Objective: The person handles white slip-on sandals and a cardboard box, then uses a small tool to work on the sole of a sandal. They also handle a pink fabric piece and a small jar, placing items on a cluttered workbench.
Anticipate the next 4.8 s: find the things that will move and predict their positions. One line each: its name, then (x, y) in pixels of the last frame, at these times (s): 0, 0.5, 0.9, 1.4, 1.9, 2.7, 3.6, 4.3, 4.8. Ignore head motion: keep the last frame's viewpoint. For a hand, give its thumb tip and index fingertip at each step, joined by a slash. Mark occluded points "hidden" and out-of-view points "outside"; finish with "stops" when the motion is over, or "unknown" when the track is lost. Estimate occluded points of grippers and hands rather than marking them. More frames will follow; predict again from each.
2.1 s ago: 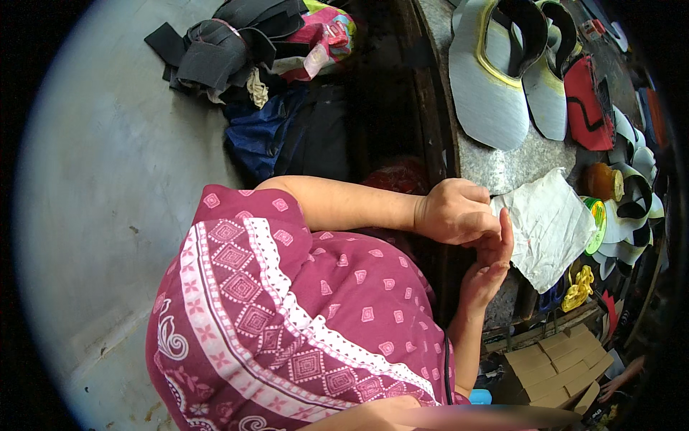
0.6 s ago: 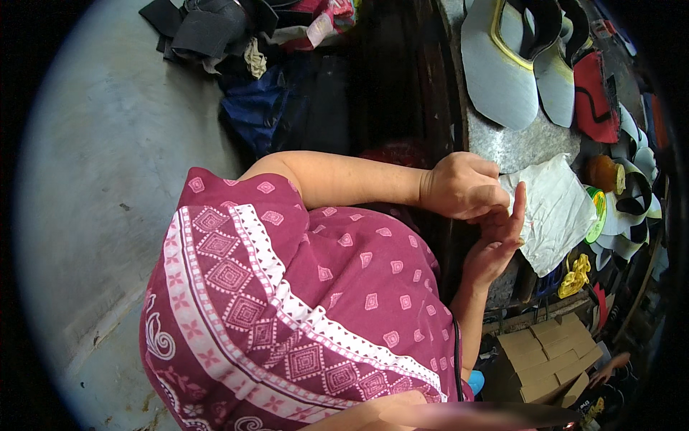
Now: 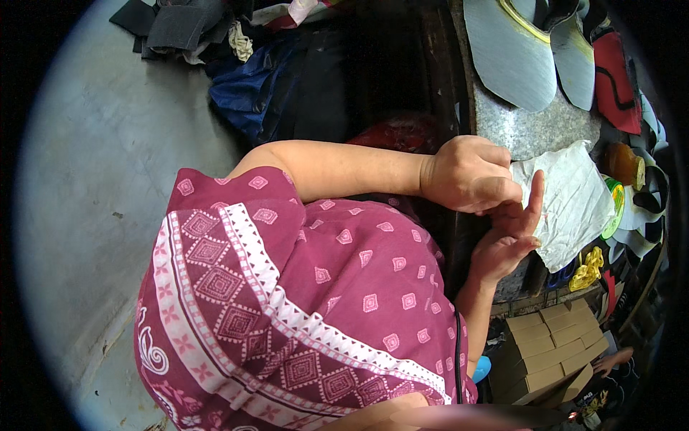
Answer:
left hand: (503, 202)/(515, 198) (503, 204)/(516, 200) (502, 199)/(513, 197) (523, 207)/(528, 201) (476, 76)/(463, 58) (390, 62)/(353, 41) (394, 67)/(357, 38) (556, 254)/(571, 229) (565, 259)/(574, 251)
right hand: (544, 249)/(534, 173) (548, 251)/(537, 175) (545, 246)/(532, 172) (562, 242)/(550, 178) (578, 237)/(571, 191) (582, 234)/(574, 191) (579, 238)/(574, 195) (565, 240)/(560, 216) (567, 249)/(586, 237)

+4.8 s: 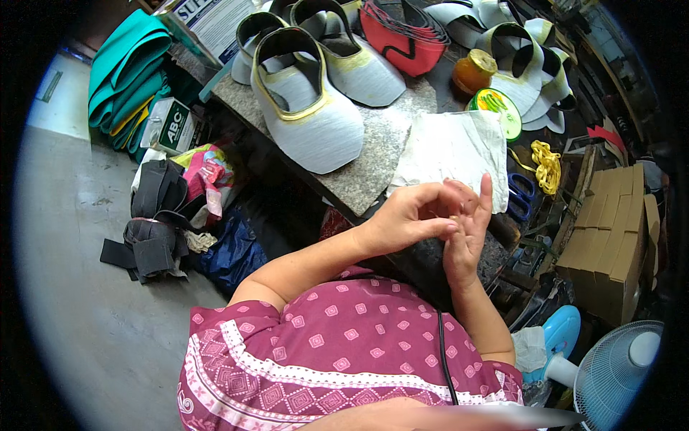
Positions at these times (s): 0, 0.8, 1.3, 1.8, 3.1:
left hand: (453, 230)/(460, 213) (453, 220)/(442, 229) (445, 257)/(445, 250) (435, 222)/(439, 213) (446, 211)/(443, 193)
right hand: (451, 219)/(486, 176) (454, 225)/(482, 171) (464, 211)/(494, 171) (469, 211)/(496, 176) (448, 215)/(448, 208)

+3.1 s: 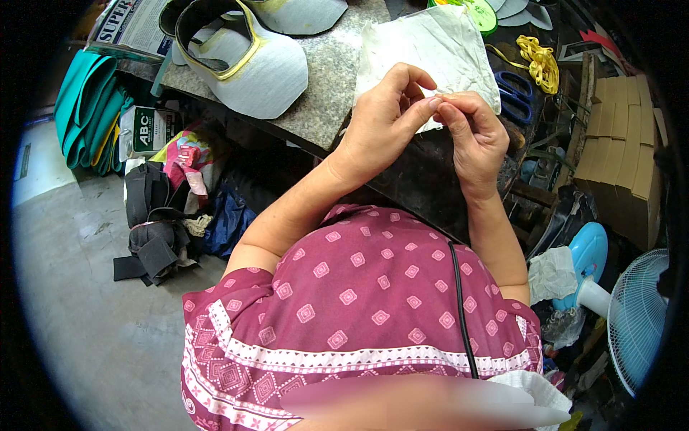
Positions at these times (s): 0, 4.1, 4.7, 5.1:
left hand: (437, 102)/(429, 85) (419, 169)/(418, 156) (403, 152)/(383, 150) (401, 134)/(395, 94)
right hand: (441, 105)/(439, 98) (415, 151)/(421, 97) (403, 141)/(400, 132) (424, 148)/(406, 112)

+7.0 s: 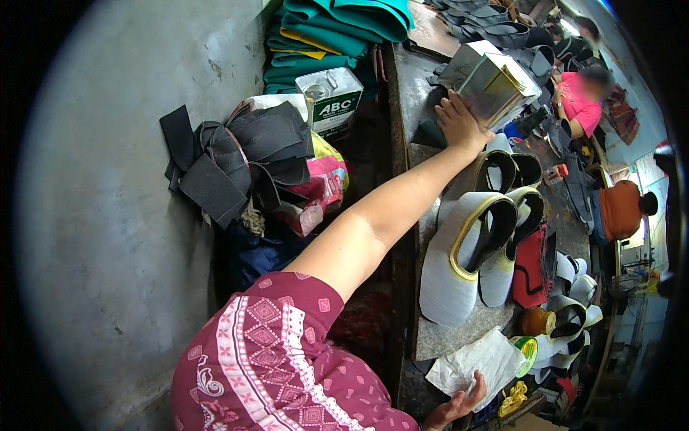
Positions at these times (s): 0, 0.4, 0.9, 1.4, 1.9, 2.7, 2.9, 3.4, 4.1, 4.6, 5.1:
green and silver ABC tin can: hidden hidden hidden (454, 47) (446, 51) (396, 58) (376, 53) (495, 313) (513, 350) (511, 317) (510, 292)
SUPER adhesive tin can: (490, 86) (491, 110) stops
left hand: (491, 136)/(445, 91) (444, 85)/(441, 83) (468, 63)/(447, 34) (455, 62)/(433, 39) (431, 62)/(422, 34) (344, 55)/(352, 48) (311, 65)/(320, 59) (407, 253)/(418, 231) (427, 374)/(464, 376) (431, 338)/(462, 334) (445, 296)/(466, 286)
right hand: (464, 391)/(481, 375) (458, 394)/(474, 378) (454, 400)/(473, 387) (455, 398)/(473, 385) (457, 395)/(477, 382) (459, 391)/(483, 379) (457, 382)/(483, 368) (453, 401)/(508, 357) (489, 392)/(487, 356) (494, 359)/(508, 319) (511, 343)/(538, 320)

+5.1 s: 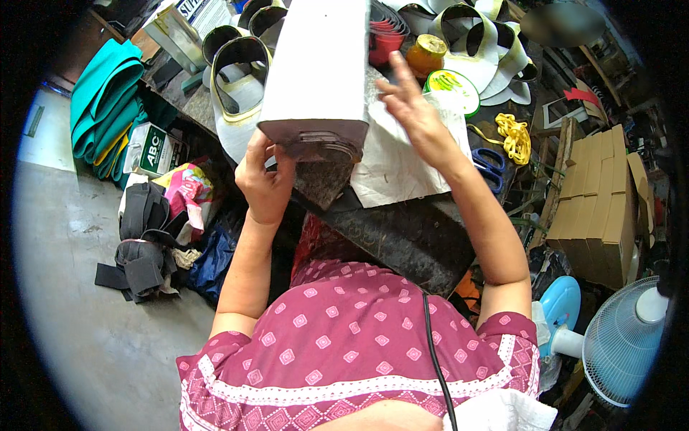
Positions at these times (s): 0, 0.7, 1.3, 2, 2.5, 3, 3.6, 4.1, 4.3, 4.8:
green and silver ABC tin can: (320, 75) (339, 74) (366, 87) (456, 85) (529, 99) (465, 88) (416, 96) (278, 114) (281, 126) (274, 111)
white shoe upper with yellow glued rim: (237, 102) (237, 102) (258, 86) (236, 101) (236, 101) (260, 99) (244, 68) (201, 113) stops
white shoe upper with yellow glued rim: (268, 24) (268, 24) (268, 24) (268, 24) (268, 24) (268, 24) (280, 48) (253, 22) hidden hidden
black fabric scrap: (314, 141) (314, 141) (314, 141) (313, 132) (354, 163) stops
left hand: (278, 147)/(269, 123) (338, 156)/(322, 85) (225, 76)/(218, 47) (320, 127)/(314, 92) (379, 109)/(362, 65) (282, 32)/(255, 19) (274, 4)/outside (280, 180)/(228, 77) (320, 189)/(224, 85) (317, 143)/(287, 98)
right hand: (386, 98)/(394, 56) (398, 113)/(418, 54) (492, 152)/(469, 94) (531, 177)/(537, 138) (605, 212)/(585, 174) (556, 183)/(544, 149) (539, 177)/(506, 129) (384, 126)/(357, 74) (355, 101)/(333, 41) (341, 171)/(353, 130)

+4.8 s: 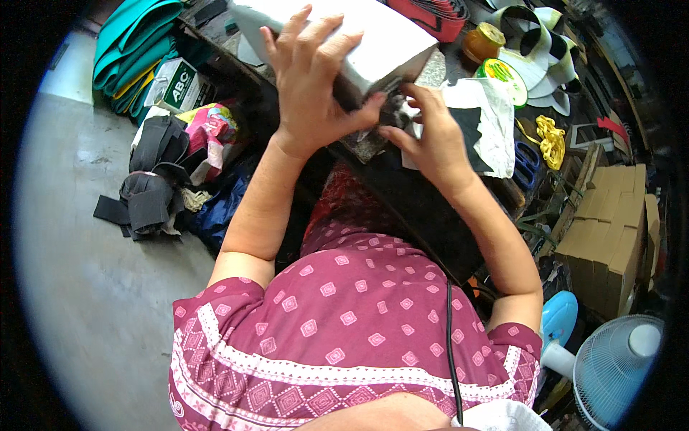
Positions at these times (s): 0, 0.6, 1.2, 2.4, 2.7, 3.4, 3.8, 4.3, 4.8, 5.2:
green and silver ABC tin can: (339, 48) (340, 50) (340, 50) (352, 62) (351, 61) (346, 53) (347, 55) (347, 52) (330, 37) (334, 43)
black fabric scrap: (468, 135) (468, 135) (534, 128) stops
round metal can cap: (396, 110) (388, 103) (388, 103) (383, 129) (372, 131) (346, 135) (346, 135) (346, 135) hidden hidden
left hand: (375, 91)/(362, 35) (367, 90)/(339, 39) (426, 179)/(439, 156) (357, 80)/(337, 35) (364, 105)/(316, 44) (343, 130)/(310, 66) (338, 130)/(307, 67) (332, 131)/(309, 65) (321, 138)/(296, 76) (325, 142)/(300, 83)
right hand: (388, 128)/(407, 90) (466, 126)/(477, 93) (564, 139)/(574, 122) (383, 145)/(386, 126) (359, 176)/(358, 140) (385, 119)/(381, 111) (372, 131)/(360, 125) (352, 135)/(342, 137) (339, 141)/(340, 150) (345, 146)/(338, 149)

